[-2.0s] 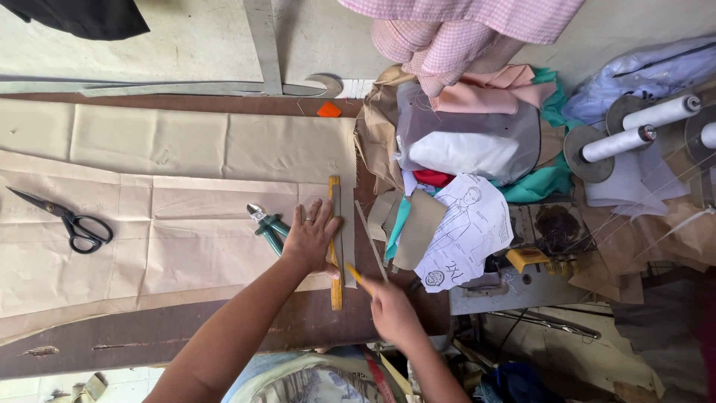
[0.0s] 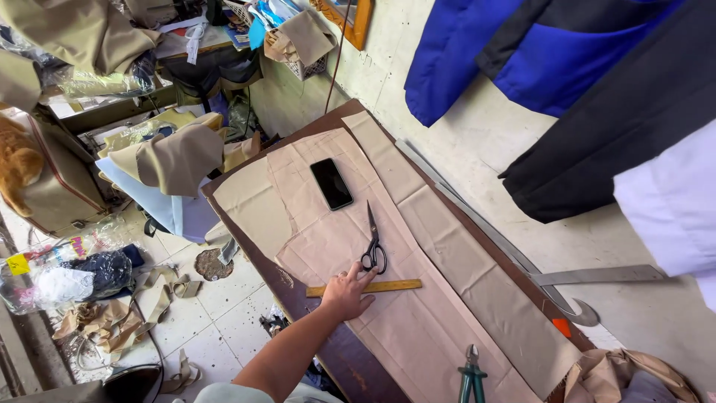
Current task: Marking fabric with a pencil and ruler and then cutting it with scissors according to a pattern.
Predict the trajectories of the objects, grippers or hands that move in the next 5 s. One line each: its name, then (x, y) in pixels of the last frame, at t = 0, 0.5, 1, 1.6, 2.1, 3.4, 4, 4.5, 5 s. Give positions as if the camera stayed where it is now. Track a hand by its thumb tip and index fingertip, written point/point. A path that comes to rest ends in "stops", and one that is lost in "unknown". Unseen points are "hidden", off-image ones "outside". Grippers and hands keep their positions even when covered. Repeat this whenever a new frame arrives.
yellow wooden ruler: (368, 288) (374, 345) (330, 239) (294, 212) (296, 206) (290, 209) (290, 213) stops
yellow pencil: hidden hidden (340, 279) (312, 249) (315, 238) (312, 244) (308, 244) (305, 237) (256, 218)
left hand: (373, 301)/(376, 271) (374, 345)/(370, 334) (313, 207)/(320, 203) (277, 177)/(283, 173) (279, 174)/(287, 170) (273, 169)/(274, 170) (279, 170)/(283, 177) (281, 180)/(284, 206) (282, 180)/(288, 212)

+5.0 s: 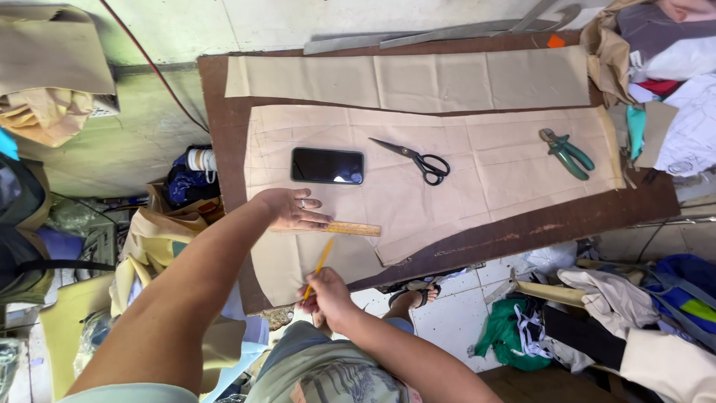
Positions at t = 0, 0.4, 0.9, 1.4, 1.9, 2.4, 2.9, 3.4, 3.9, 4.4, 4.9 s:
yellow pencil: (319, 266) (292, 256) (284, 255) (285, 251) (283, 254) (272, 249) (296, 251) (322, 253) (368, 247) (389, 281) (399, 285)
left hand: (280, 217)/(325, 227) (283, 216)/(322, 229) (279, 218)/(322, 229) (283, 218)/(322, 230) (278, 220)/(323, 229) (285, 220)/(321, 231) (292, 225)/(320, 231) (298, 224)/(321, 230) (295, 225)/(320, 229) (284, 224)/(318, 228) (336, 222)/(351, 219)
right hand: (309, 276)/(309, 284) (284, 257)/(280, 260) (277, 258)/(271, 259) (278, 254)/(271, 253) (278, 257)/(270, 258) (258, 254)/(252, 254) (224, 265)/(218, 274) (332, 265)/(327, 264) (378, 256)/(375, 256) (397, 289)/(390, 281) (407, 282)/(403, 277)

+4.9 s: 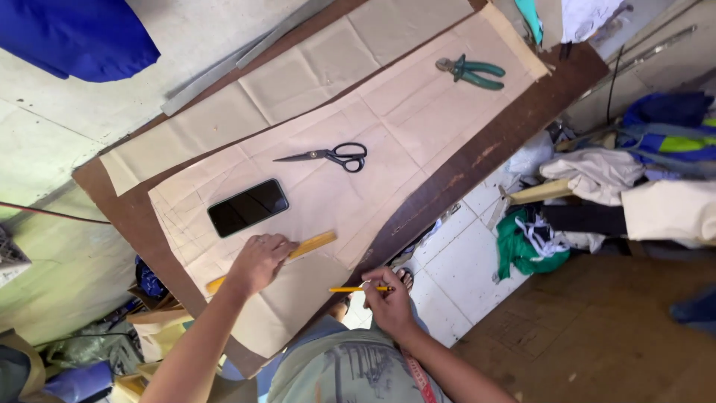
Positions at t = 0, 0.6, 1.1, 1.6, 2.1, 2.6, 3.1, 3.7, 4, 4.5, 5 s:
yellow wooden ruler: (280, 257) (294, 252) (307, 249) (311, 247) (316, 248) (317, 247) (324, 247) (328, 248) (346, 255) (342, 257) (341, 259)
yellow pencil: (360, 289) (330, 283) (332, 277) (337, 279) (339, 279) (338, 284) (336, 284) (341, 281) (337, 284) (331, 284) (338, 288)
left hand: (286, 254)/(298, 244) (279, 265)/(311, 242) (293, 261)/(329, 243) (293, 261)/(331, 243) (297, 257)/(335, 244) (298, 256)/(334, 243) (305, 252)/(343, 246) (310, 252)/(347, 249) (317, 251)/(353, 257) (315, 246)/(345, 255) (331, 247)/(343, 258)
right hand: (366, 282)/(362, 278) (336, 287)/(333, 280) (339, 283)/(339, 276) (344, 287)/(343, 281) (346, 286)/(345, 280) (346, 292)/(346, 287) (343, 293)/(343, 287) (348, 291)/(347, 285) (340, 296)/(343, 291) (335, 299)/(335, 295) (342, 304)/(339, 304)

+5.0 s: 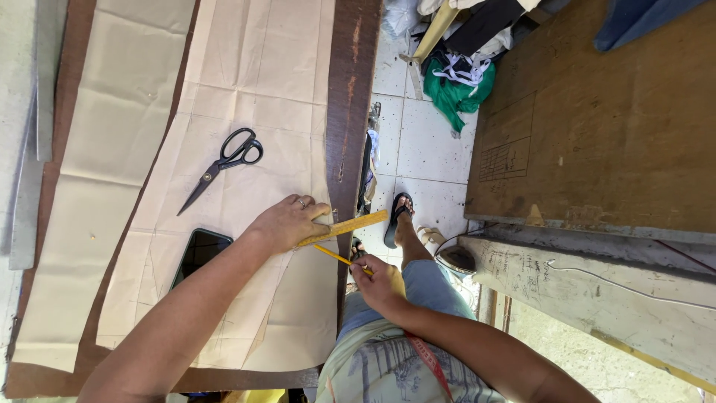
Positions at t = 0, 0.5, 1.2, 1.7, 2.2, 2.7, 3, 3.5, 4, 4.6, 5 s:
yellow wooden ruler: (323, 234) (330, 235) (342, 236) (323, 228) (248, 259) (215, 311) (209, 323) (199, 294) stops
yellow pencil: (341, 259) (339, 260) (386, 248) (364, 226) (301, 152) (209, 265) (229, 246) (205, 249) (159, 281) (145, 289) (151, 290)
black smartphone: (201, 256) (201, 256) (201, 256) (201, 256) (201, 256) (204, 269) (222, 250) (264, 208) stops
left hand: (306, 233)/(324, 232) (312, 233)/(328, 236) (299, 248)/(337, 238) (310, 240)/(301, 224) (297, 272)/(274, 278) (270, 282)/(241, 304) (265, 295)/(238, 305) (247, 299)/(232, 301) (247, 296)/(248, 308) (250, 297)/(253, 308) (250, 300)/(254, 305)
right hand: (355, 267)/(353, 269) (353, 267)/(352, 271) (403, 258)/(399, 264) (383, 214)/(374, 203) (307, 154)/(289, 139) (240, 258)/(183, 242) (258, 238)/(220, 217) (211, 239)/(183, 244) (157, 264)/(148, 285) (153, 277)/(143, 289) (155, 279)/(147, 290)

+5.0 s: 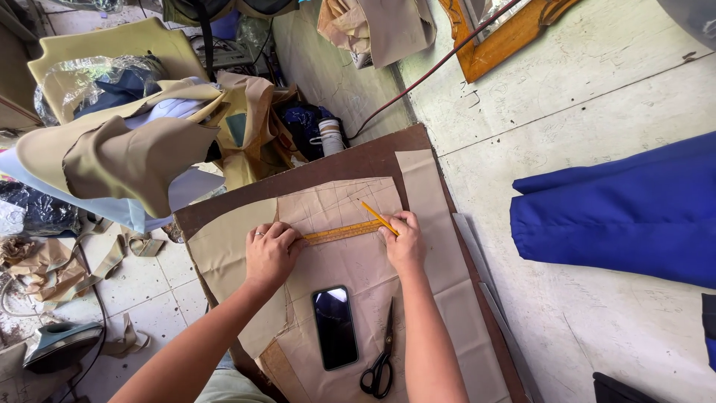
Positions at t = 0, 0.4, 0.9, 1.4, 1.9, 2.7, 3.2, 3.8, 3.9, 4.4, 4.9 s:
yellow pencil: (379, 218) (378, 216) (375, 213) (375, 212) (375, 235) (374, 225) (374, 227) (362, 234) (361, 236) (366, 241) (394, 222)
pinkish-brown paper trouser pattern: (364, 334) (364, 334) (364, 334) (364, 334) (369, 321) (369, 319) (368, 321) (366, 318) (366, 318) (366, 318) (370, 322)
left hand: (302, 243)/(296, 240) (302, 243)/(296, 242) (302, 242)/(296, 241) (307, 243)/(285, 192) (310, 242)/(315, 228) (309, 242)/(315, 220) (307, 242)/(315, 220) (306, 240)/(320, 231) (305, 241)/(320, 231) (306, 240)/(320, 237) (315, 253)/(325, 242)
right hand: (381, 228)/(382, 217) (383, 228)/(383, 218) (383, 229)/(382, 220) (382, 228)/(384, 220) (383, 247)/(383, 236) (386, 234)/(380, 222) (386, 234)/(382, 219) (383, 239)/(384, 224) (382, 238)/(384, 224) (387, 240)/(387, 224) (420, 230)/(409, 225)

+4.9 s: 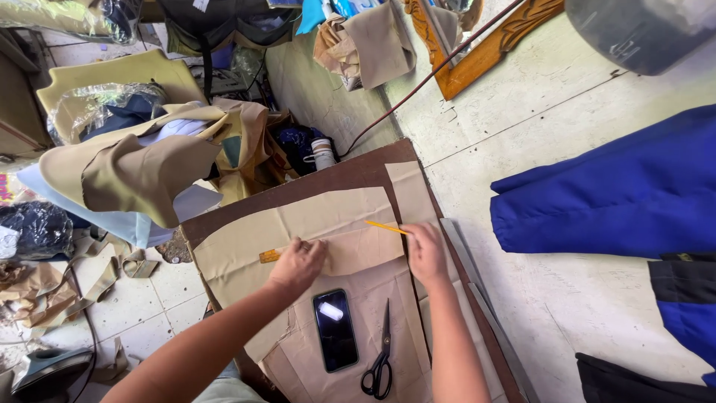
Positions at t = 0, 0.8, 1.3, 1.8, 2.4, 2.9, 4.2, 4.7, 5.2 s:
yellow wooden ruler: (271, 255) (271, 255) (335, 239) (335, 241) (341, 239) (343, 242) (352, 271) (367, 267) (364, 251)
yellow pencil: (387, 227) (376, 219) (382, 305) (387, 351) (304, 315) (373, 348) outside (488, 366) (399, 301)
black smartphone: (336, 330) (336, 330) (336, 330) (336, 330) (311, 307) (285, 296) stops
black tailor's scissors: (384, 353) (384, 353) (384, 353) (384, 353) (384, 353) (387, 358) (294, 393) stops
green-handled pliers: hidden hidden hidden outside outside outside outside (499, 382) (491, 388)
pinkish-brown paper trouser pattern: (367, 330) (366, 330) outside stops
left hand: (314, 260)/(323, 249) (322, 279)/(323, 248) (302, 232)/(306, 209) (297, 252)/(322, 240) (305, 240)/(321, 238) (304, 240)/(321, 238) (362, 282)/(341, 239) (371, 280)/(354, 223) (366, 263)/(364, 229)
right hand: (412, 233)/(401, 229) (401, 212)/(387, 214) (362, 316)/(385, 303) (377, 360)/(398, 356) (293, 339)/(333, 321) (354, 359)/(384, 358) outside (481, 370)/(505, 368) (402, 311)/(414, 299)

